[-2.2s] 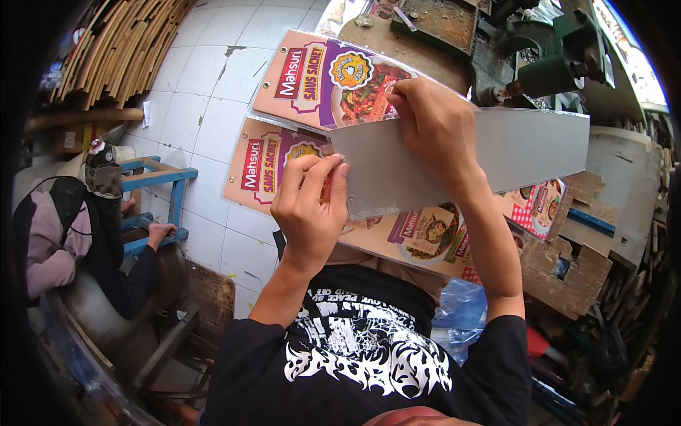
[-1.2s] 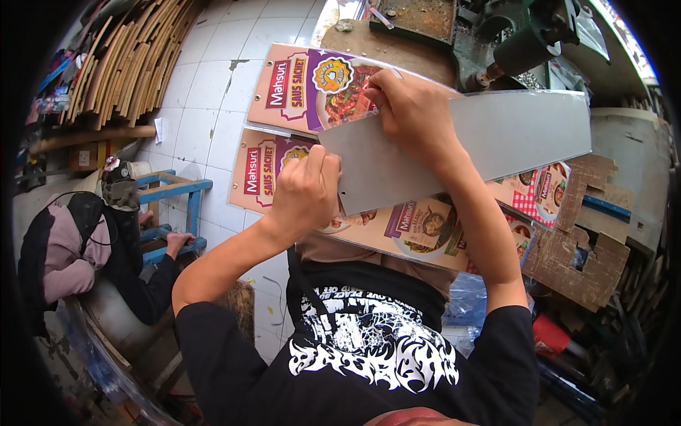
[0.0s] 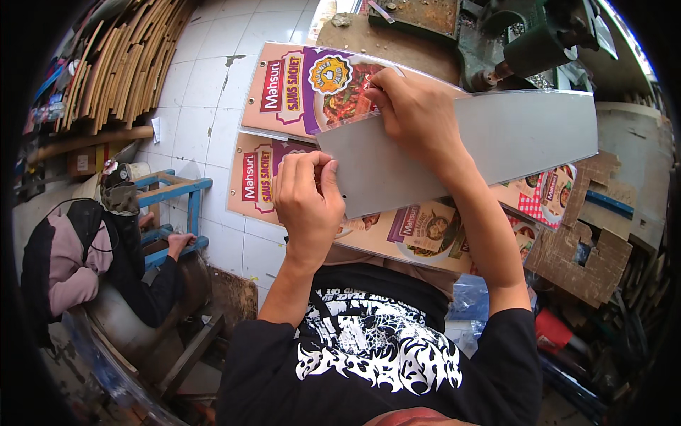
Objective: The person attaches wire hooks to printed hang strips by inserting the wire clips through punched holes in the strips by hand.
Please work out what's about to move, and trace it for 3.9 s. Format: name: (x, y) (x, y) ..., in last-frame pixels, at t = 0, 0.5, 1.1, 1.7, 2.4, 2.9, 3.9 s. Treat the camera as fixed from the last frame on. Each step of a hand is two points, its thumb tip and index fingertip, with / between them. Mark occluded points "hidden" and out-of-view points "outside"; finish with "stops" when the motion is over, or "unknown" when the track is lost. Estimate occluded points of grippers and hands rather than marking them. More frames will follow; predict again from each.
left hand: (332, 164)/(325, 162) (330, 162)/(326, 153) (316, 167)/(308, 169) (332, 164)/(328, 161) (327, 167)/(330, 155) (320, 162)/(321, 154) (313, 165)/(315, 162)

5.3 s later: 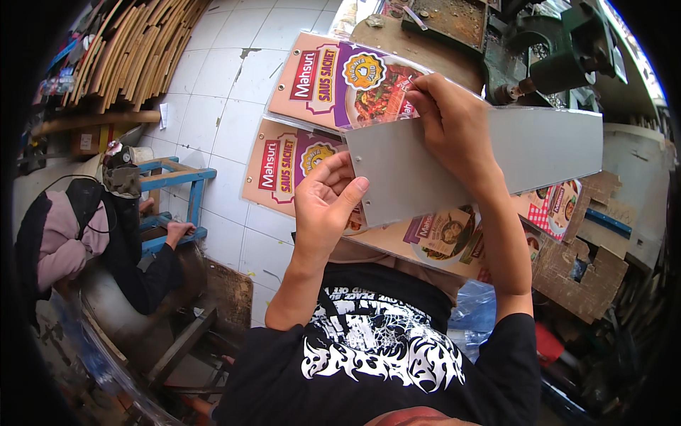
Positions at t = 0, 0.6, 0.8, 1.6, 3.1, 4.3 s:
printed Mahsuri hang strip with grey back: (484, 158) (480, 166) (478, 163) hidden (483, 166) (495, 198)
small bent wire hook: hidden (386, 166) (386, 164) (378, 168) (528, 220) (486, 259)
left hand: (363, 179)/(354, 152) (374, 201)/(374, 171) (375, 203)/(375, 171) unknown
right hand: (408, 95)/(417, 89) (389, 172)/(394, 166) (389, 171)/(395, 169) (386, 173)/(392, 170) (542, 233)/(526, 230) (470, 268)/(482, 257)

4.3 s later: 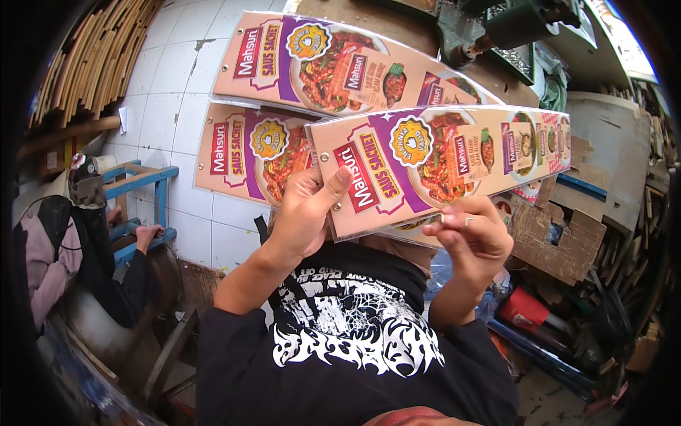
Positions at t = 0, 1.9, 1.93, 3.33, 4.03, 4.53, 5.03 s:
printed Mahsuri hang strip with grey back: (458, 158) (448, 155) (449, 155) (443, 147) (469, 140) (471, 141) (437, 150)
small bent wire hook: (454, 222) (357, 225) (358, 225) (366, 227) (488, 258) (496, 274) (378, 207)
left hand: (342, 167)/(363, 160) (347, 231)/(355, 201) (347, 231)/(354, 200) (336, 212)/(338, 185) (368, 186)/(375, 174) (321, 140)/(328, 116) (312, 204)/(315, 158)
right hand: (438, 233)/(450, 220) (368, 226)/(358, 218) (368, 226)/(358, 218) (365, 233)/(364, 222) (465, 258)/(478, 254) (483, 276)/(491, 269) (370, 220)/(377, 208)

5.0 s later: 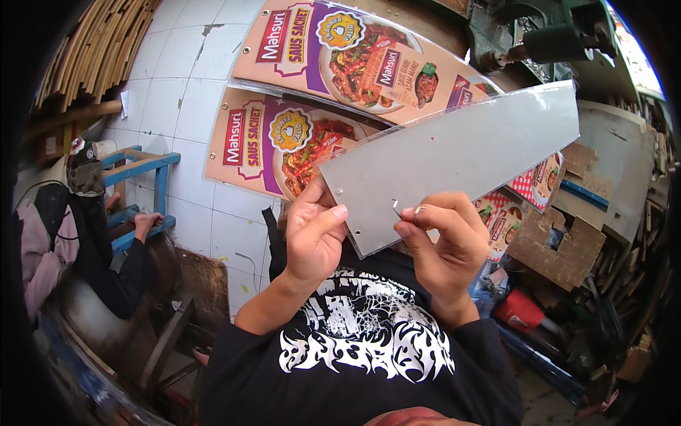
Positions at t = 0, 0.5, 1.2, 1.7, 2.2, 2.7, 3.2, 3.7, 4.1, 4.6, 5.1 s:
printed Mahsuri hang strip with grey back: (466, 157) (454, 159) (451, 160) (453, 162) (450, 159) (453, 160) (455, 160) (453, 161) (453, 161) (455, 159) (472, 161)
small bent wire hook: (406, 211) (364, 211) (367, 216) (365, 218) (378, 220) (366, 213) (362, 213) (360, 216) (358, 211) (363, 210) (544, 161)
left hand: (336, 203)/(338, 154) (357, 225)/(355, 182) (354, 234)/(347, 179) (355, 238)/(347, 183) (357, 233)/(347, 183) (352, 229)/(348, 194) (352, 229)/(342, 183) (354, 233)/(344, 185) (350, 233)/(339, 187) (355, 227)/(337, 184) (355, 218)/(342, 194)
right hand: (396, 223)/(407, 212) (367, 222)/(367, 210) (371, 225)/(368, 214) (369, 223)/(366, 214) (373, 227)/(374, 219) (367, 222)/(366, 212) (368, 221)/(366, 212) (368, 221)/(363, 214) (364, 219)/(367, 219) (366, 224)/(366, 215) (536, 163)/(537, 159)

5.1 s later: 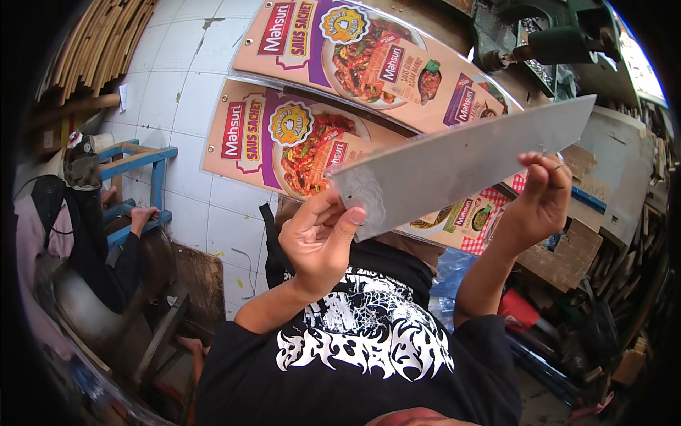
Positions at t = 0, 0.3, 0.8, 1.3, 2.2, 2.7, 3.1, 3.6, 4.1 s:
printed Mahsuri hang strip with grey back: (473, 160) (479, 194) (506, 197) (467, 142) (454, 145) (454, 146) (456, 142) stops
small bent wire hook: (545, 162) (590, 169) hidden hidden (377, 234) (375, 229) (374, 220) (476, 132) (443, 174)
left hand: (355, 214)/(341, 191) (357, 214)/(346, 197) (370, 267)/(362, 284) (328, 197)/(310, 172) (360, 237)/(350, 172) (366, 234)/(355, 176) (364, 227)/(353, 177) (346, 217)/(336, 172) (350, 203)/(342, 177)
right hand: (537, 164)/(538, 159) (588, 164)/(590, 163) (612, 233)/(610, 212) (545, 169)/(531, 162) (388, 239)/(381, 225) (386, 238)/(380, 223) (387, 228)/(380, 213) (460, 137)/(463, 133) (428, 182)/(440, 171)

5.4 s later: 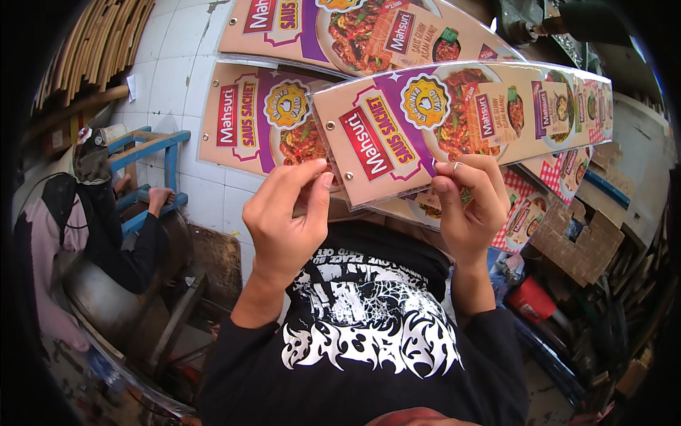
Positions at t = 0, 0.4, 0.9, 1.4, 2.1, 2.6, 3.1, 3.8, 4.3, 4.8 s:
printed Mahsuri hang strip with grey back: (473, 119) (484, 116) (502, 115) (510, 108) (505, 107) (491, 116) (488, 118) (477, 127) stops
small bent wire hook: (446, 164) (441, 152) (423, 159) (426, 148) (424, 105) (424, 101) (423, 103) (428, 169) (367, 217) (372, 219)
left hand: (325, 177)/(318, 161) (331, 179)/(343, 163) (318, 179)/(333, 164) (333, 170)/(331, 166) (337, 173)/(336, 168) (311, 167)/(303, 162) (185, 125)/(186, 107) (345, 206)/(339, 156) (353, 225)/(349, 168) (358, 232)/(354, 171)
right hand: (433, 175)/(445, 167) (433, 167)/(442, 159) (424, 170)/(429, 162) (423, 165)/(428, 155) (423, 117)/(427, 110) (421, 112)/(426, 107) (423, 116)/(428, 110) (419, 182)/(432, 167) (377, 228)/(377, 212) (381, 225)/(384, 214)

